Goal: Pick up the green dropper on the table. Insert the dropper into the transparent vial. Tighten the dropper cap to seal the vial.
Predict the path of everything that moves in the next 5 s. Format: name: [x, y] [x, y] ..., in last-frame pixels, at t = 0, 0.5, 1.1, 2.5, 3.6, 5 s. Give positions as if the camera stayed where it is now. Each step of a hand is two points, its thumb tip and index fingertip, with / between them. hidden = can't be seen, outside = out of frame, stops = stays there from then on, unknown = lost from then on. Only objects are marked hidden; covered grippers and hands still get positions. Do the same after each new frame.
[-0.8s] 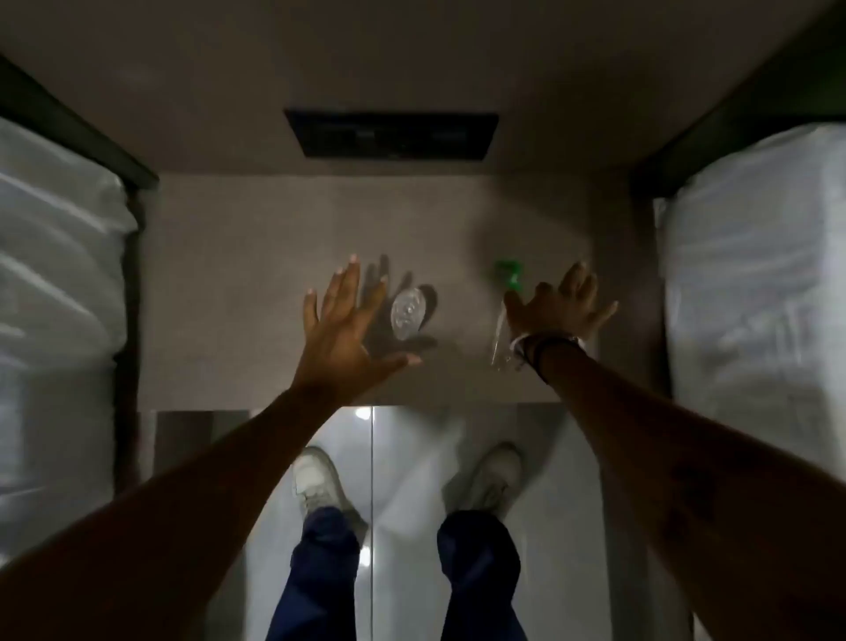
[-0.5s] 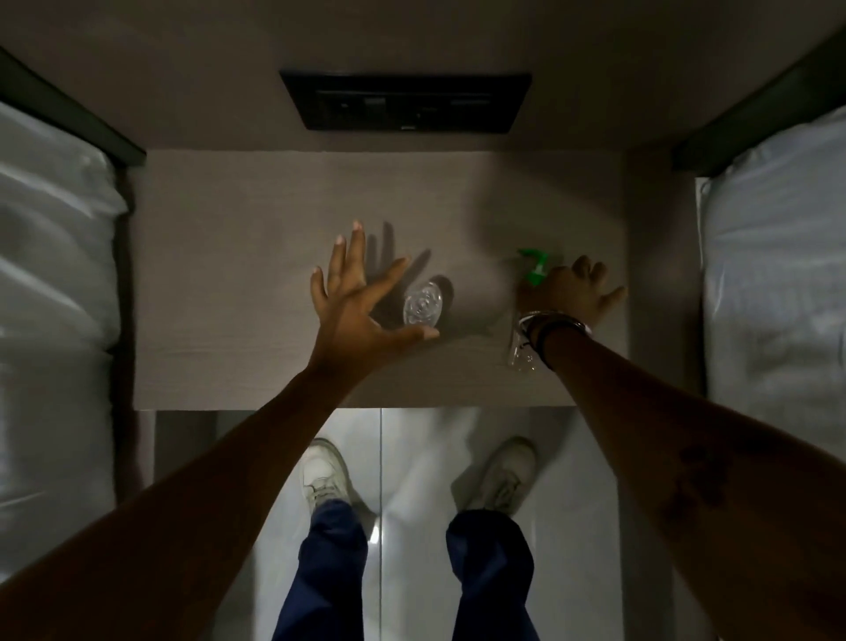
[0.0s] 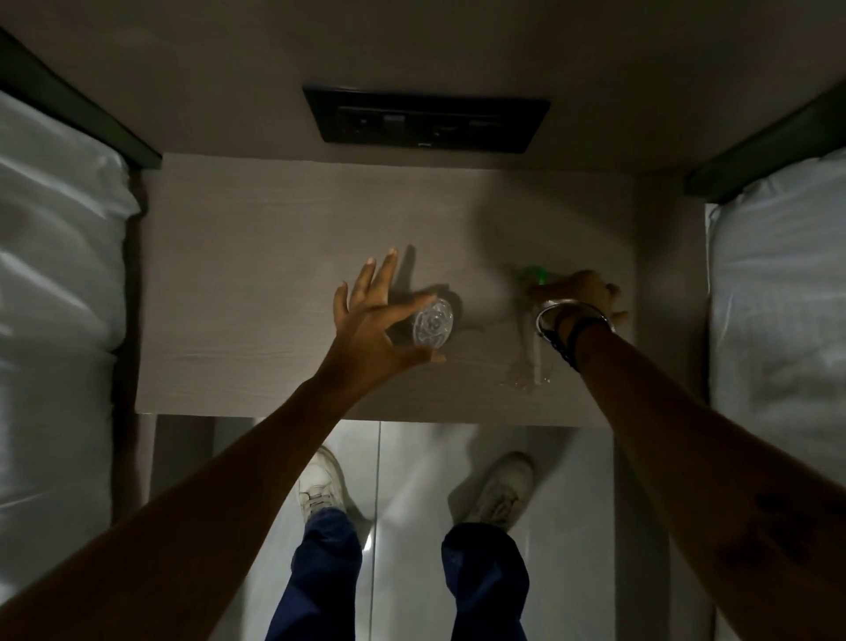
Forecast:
green pump dropper with clear tube: [537, 289] [526, 222] [429, 318] [429, 318] [442, 324] [443, 316]
right hand: [527, 277]/[553, 297] [515, 224]/[524, 225] [425, 330]/[441, 305] [419, 335]/[429, 299] [428, 331]/[432, 297] [419, 336]/[431, 292]

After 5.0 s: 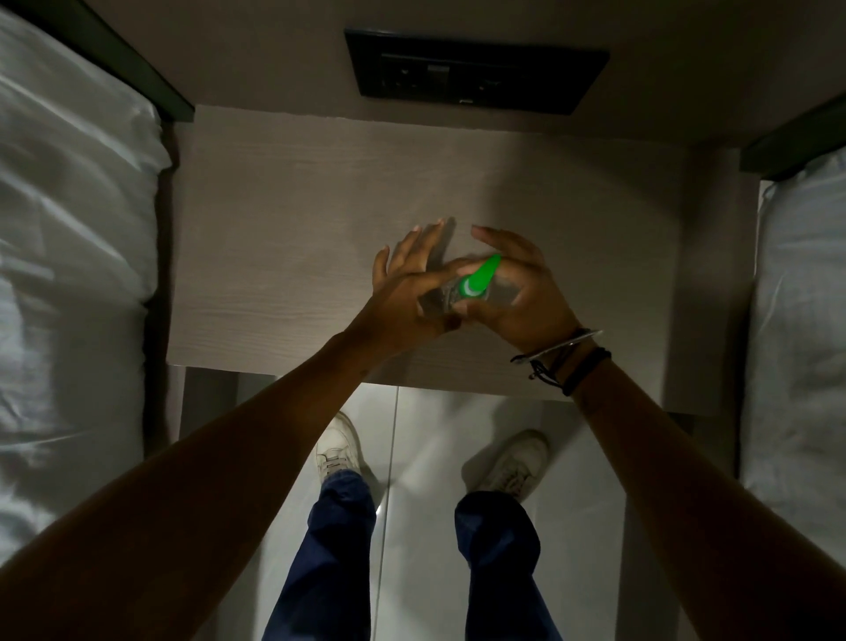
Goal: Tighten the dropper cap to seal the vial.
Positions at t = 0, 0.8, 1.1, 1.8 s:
left hand: [464, 315]/[471, 256] [464, 320]/[474, 262] [473, 324]/[455, 261] [459, 302]/[472, 274]
right hand: [452, 300]/[465, 257] [457, 300]/[466, 266] [467, 303]/[482, 255] [462, 282]/[495, 303]

